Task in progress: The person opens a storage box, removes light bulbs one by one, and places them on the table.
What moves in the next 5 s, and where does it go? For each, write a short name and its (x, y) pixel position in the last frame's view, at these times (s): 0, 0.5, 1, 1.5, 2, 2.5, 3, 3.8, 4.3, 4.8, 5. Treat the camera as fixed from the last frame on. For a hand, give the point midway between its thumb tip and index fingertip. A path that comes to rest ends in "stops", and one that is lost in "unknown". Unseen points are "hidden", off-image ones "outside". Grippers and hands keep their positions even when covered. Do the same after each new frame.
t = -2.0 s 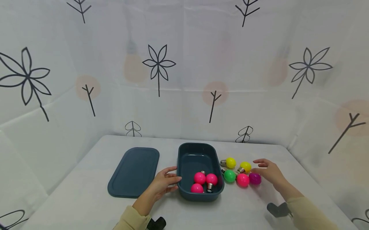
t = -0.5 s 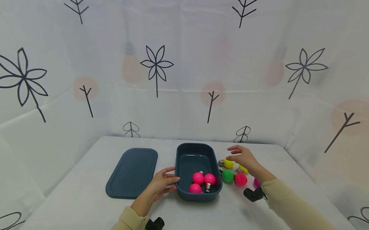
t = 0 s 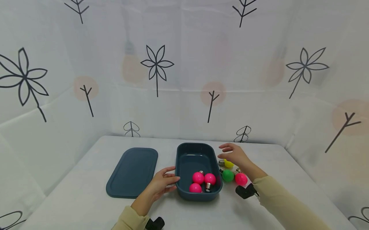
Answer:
pink light bulb: (198, 178) (198, 178) (198, 178) (198, 178) (196, 177) (194, 176) (194, 165) (203, 163) (218, 162) (231, 162) (236, 163)
right hand: (224, 152) (215, 152) (206, 155) (198, 167) (199, 175) (197, 176) (198, 163) (208, 162) (223, 162) (236, 163) (241, 164)

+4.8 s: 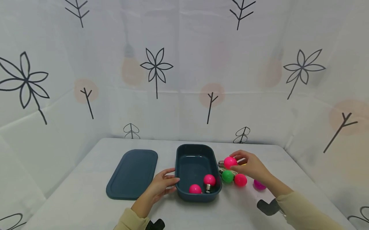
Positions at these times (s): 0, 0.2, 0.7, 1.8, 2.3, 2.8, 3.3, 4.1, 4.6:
pink light bulb: (230, 163) (235, 164) (243, 166) (249, 172) (248, 174) stops
right hand: (235, 163) (240, 165) (248, 167) (255, 173) (253, 175) (254, 172) (250, 168) (233, 164) (224, 162)

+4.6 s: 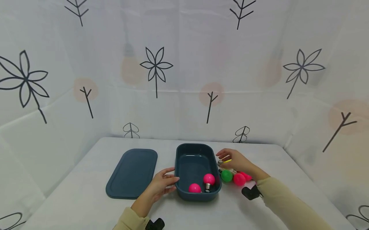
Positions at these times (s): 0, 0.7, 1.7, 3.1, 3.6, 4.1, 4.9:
pink light bulb: (195, 188) (195, 188) (195, 188) (195, 181) (200, 174) (213, 171) (245, 173)
right hand: (224, 161) (213, 161) (196, 180) (198, 181) (205, 173) (220, 170) (251, 171)

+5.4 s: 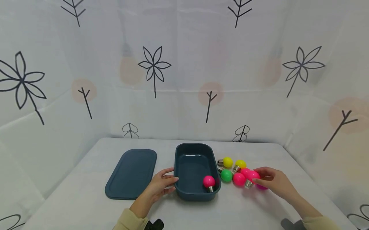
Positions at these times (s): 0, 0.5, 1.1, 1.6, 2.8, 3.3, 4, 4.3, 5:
right hand: (260, 178) (259, 181) (258, 181) (258, 177) (240, 164) (227, 162) (210, 166) (208, 172) (211, 185)

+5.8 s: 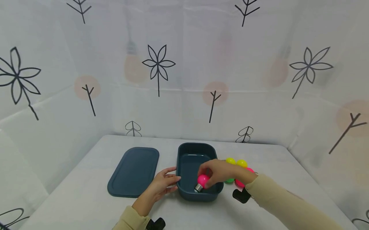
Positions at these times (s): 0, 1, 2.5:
pink light bulb: (202, 181) (224, 181) (236, 189)
right hand: (207, 183) (229, 183) (241, 190)

